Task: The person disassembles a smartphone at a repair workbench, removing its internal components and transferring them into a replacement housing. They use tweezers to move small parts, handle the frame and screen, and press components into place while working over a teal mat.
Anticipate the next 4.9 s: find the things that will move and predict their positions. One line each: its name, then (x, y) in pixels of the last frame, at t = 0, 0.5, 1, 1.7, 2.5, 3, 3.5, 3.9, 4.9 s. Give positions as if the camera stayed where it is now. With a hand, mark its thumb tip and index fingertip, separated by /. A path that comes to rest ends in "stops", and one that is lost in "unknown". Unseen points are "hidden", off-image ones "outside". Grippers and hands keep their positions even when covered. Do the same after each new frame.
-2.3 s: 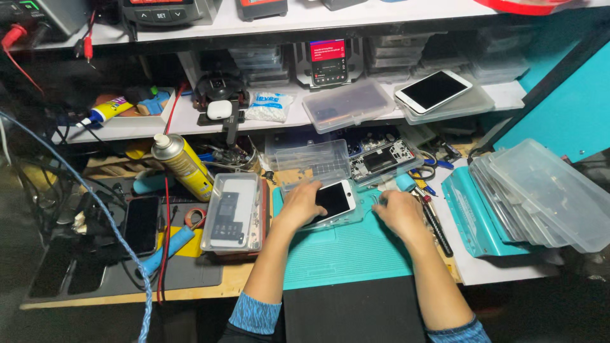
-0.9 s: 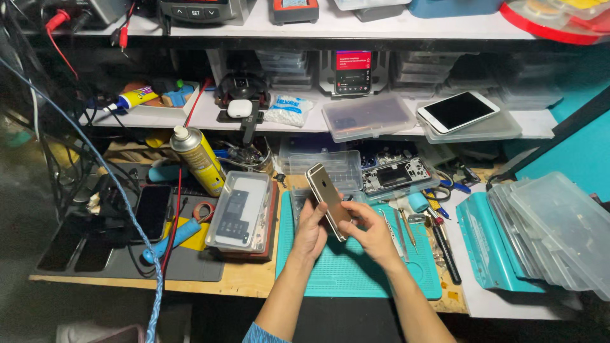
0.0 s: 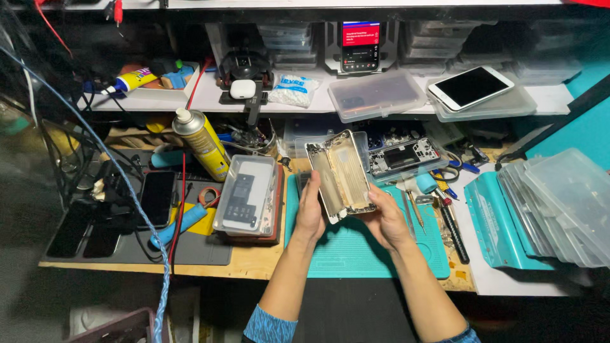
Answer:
gold phone back housing: (351, 173) (356, 169) (345, 168) (354, 177) (344, 180) (317, 168) (286, 175) (276, 168) (275, 173)
white phone screen assembly: (325, 183) (309, 183) (252, 186) (242, 189) stops
narrow phone logic board: hidden hidden hidden hidden hidden (354, 188) (331, 195) (329, 194) (334, 165)
left hand: (313, 170)/(332, 160) (305, 179)/(316, 164) (254, 182)/(235, 167) (357, 186)/(360, 176) (344, 194)/(344, 187) (310, 179)/(307, 163) (282, 190)/(264, 165) (276, 185)/(254, 162) (273, 193)/(254, 167)
right hand: (370, 191)/(352, 177) (372, 188)/(360, 173) (360, 185)/(352, 174) (375, 191)/(368, 181) (363, 180)/(359, 174) (383, 175)/(379, 169) (345, 208)/(343, 192) (344, 201)/(345, 190) (343, 172)/(348, 169)

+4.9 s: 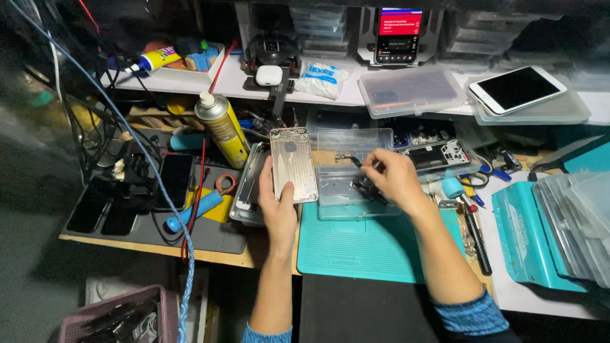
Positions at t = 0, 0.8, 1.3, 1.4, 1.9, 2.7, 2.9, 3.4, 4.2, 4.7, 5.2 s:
gold phone back housing: (294, 165) (324, 167) (317, 170) (318, 170) (316, 171) (311, 170) (306, 171) (304, 170) (303, 170) (309, 171) (313, 171)
left hand: (290, 185)/(272, 157) (317, 186)/(303, 157) (310, 188)/(298, 160) (311, 188)/(299, 160) (309, 188)/(298, 160) (304, 188)/(292, 161) (301, 188)/(288, 161) (299, 186)/(286, 160) (299, 187)/(285, 161) (303, 189)/(291, 161) (306, 189)/(295, 162)
right hand: (363, 168)/(368, 166) (387, 188)/(387, 183) (383, 192)/(379, 186) (382, 193)/(380, 187) (382, 197)/(380, 192) (362, 189)/(361, 184) (368, 194)/(372, 181) (372, 179)/(373, 178) (367, 187)/(365, 182) (385, 191)/(382, 186) (374, 191)/(365, 181)

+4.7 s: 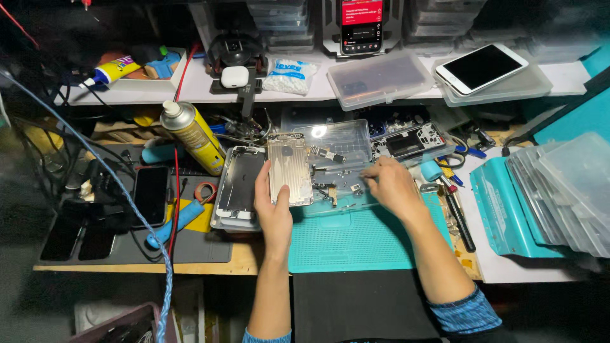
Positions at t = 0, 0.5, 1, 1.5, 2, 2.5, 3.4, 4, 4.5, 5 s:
gold phone back housing: (290, 170) (294, 169) (290, 165) (289, 165) (274, 166) (275, 166) (279, 168) (281, 168) (291, 173) (328, 177)
small black flex cable: (325, 191) (325, 191) (325, 191) (325, 191) (329, 190) (351, 173) (344, 173) hidden hidden hidden
left hand: (286, 188)/(270, 161) (289, 188)/(275, 162) (287, 183)/(271, 156) (285, 183)/(269, 156) (271, 185)/(254, 159) (273, 184)/(256, 159) (276, 187)/(259, 161) (276, 186)/(258, 162) (277, 183)/(266, 165) (317, 187)/(318, 178)
right hand: (368, 180)/(365, 175) (357, 182)/(347, 172) (363, 192)/(361, 179) (370, 174)/(373, 171) (338, 194)/(338, 180) (359, 182)/(364, 174) (357, 186)/(360, 176) (343, 184)/(344, 179) (344, 181)/(347, 178) (359, 179)/(355, 168)

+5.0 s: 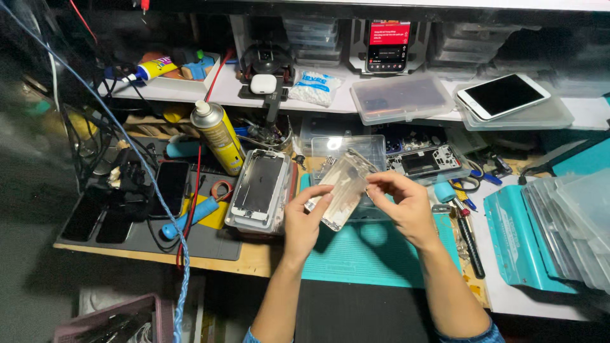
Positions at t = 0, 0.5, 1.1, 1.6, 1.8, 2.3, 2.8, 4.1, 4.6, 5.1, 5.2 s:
gold phone back housing: (341, 189) (366, 195) (372, 195) (366, 191) (366, 191) (367, 192) (365, 194) (347, 199) (355, 208) (353, 203) (353, 203)
left hand: (329, 197)/(331, 188) (356, 202)/(358, 190) (359, 197)/(362, 193) (356, 197)/(355, 192) (356, 198)/(356, 192) (356, 203)/(355, 195) (356, 200)/(353, 192) (360, 204)/(359, 195) (359, 227)/(345, 180) (376, 229)/(349, 179) (377, 230)/(350, 178)
right hand: (371, 193)/(368, 182) (375, 192)/(370, 187) (372, 197)/(367, 194) (369, 199)/(366, 190) (368, 201)/(365, 192) (369, 202)/(366, 196) (365, 203)/(365, 196) (366, 190)/(363, 185) (367, 194)/(364, 190) (355, 187)/(355, 181) (354, 186)/(354, 180)

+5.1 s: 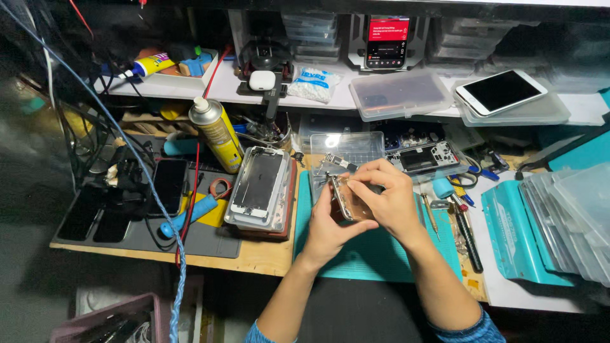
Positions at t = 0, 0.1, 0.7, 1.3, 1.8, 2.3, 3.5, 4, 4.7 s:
gold phone back housing: (353, 200) (352, 200) (355, 205) (373, 201) (364, 207) (356, 206) (277, 178) (270, 177) (311, 189)
thin flex cable with metal bracket: hidden hidden hidden hidden hidden hidden (338, 202) (338, 203) (371, 187)
left hand: (376, 225)/(348, 176) (377, 226)/(349, 175) (373, 232)/(355, 182) (366, 206)/(365, 179) (344, 189)/(346, 180) (336, 191)/(336, 183) (261, 180)/(262, 169) (256, 182)/(256, 170) (299, 189)/(302, 177)
right hand: (354, 184)/(354, 178) (353, 183)/(354, 177) (352, 185)/(357, 185) (370, 186)/(375, 181) (362, 192)/(369, 183) (368, 185)/(367, 184) (351, 202)/(352, 196) (344, 202)/(346, 201) (381, 187)/(378, 178)

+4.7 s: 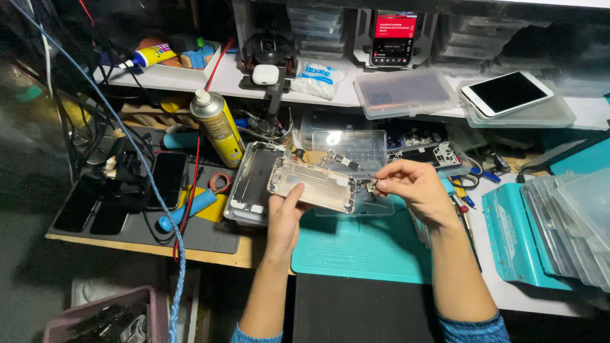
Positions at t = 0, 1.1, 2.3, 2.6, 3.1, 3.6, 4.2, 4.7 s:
gold phone back housing: (312, 186) (252, 177) (352, 197) (346, 199) (347, 204) (347, 204) (344, 207) (348, 204)
thin flex cable with metal bracket: (372, 186) (344, 176) (361, 177) (339, 188) (338, 190) (338, 189) (333, 192) (340, 190)
left hand: (300, 186)/(303, 174) (233, 181)/(236, 173) (336, 202)/(325, 172) (335, 201)/(330, 173) (335, 204)/(339, 178) (335, 198)/(342, 178) (326, 197)/(330, 184) (328, 196)/(341, 183)
right hand: (382, 186)/(379, 177) (347, 186)/(345, 175) (368, 178)/(364, 173) (347, 190)/(345, 193) (340, 192)/(353, 202) (341, 193)/(355, 201) (339, 198)/(345, 200) (351, 181)/(350, 175)

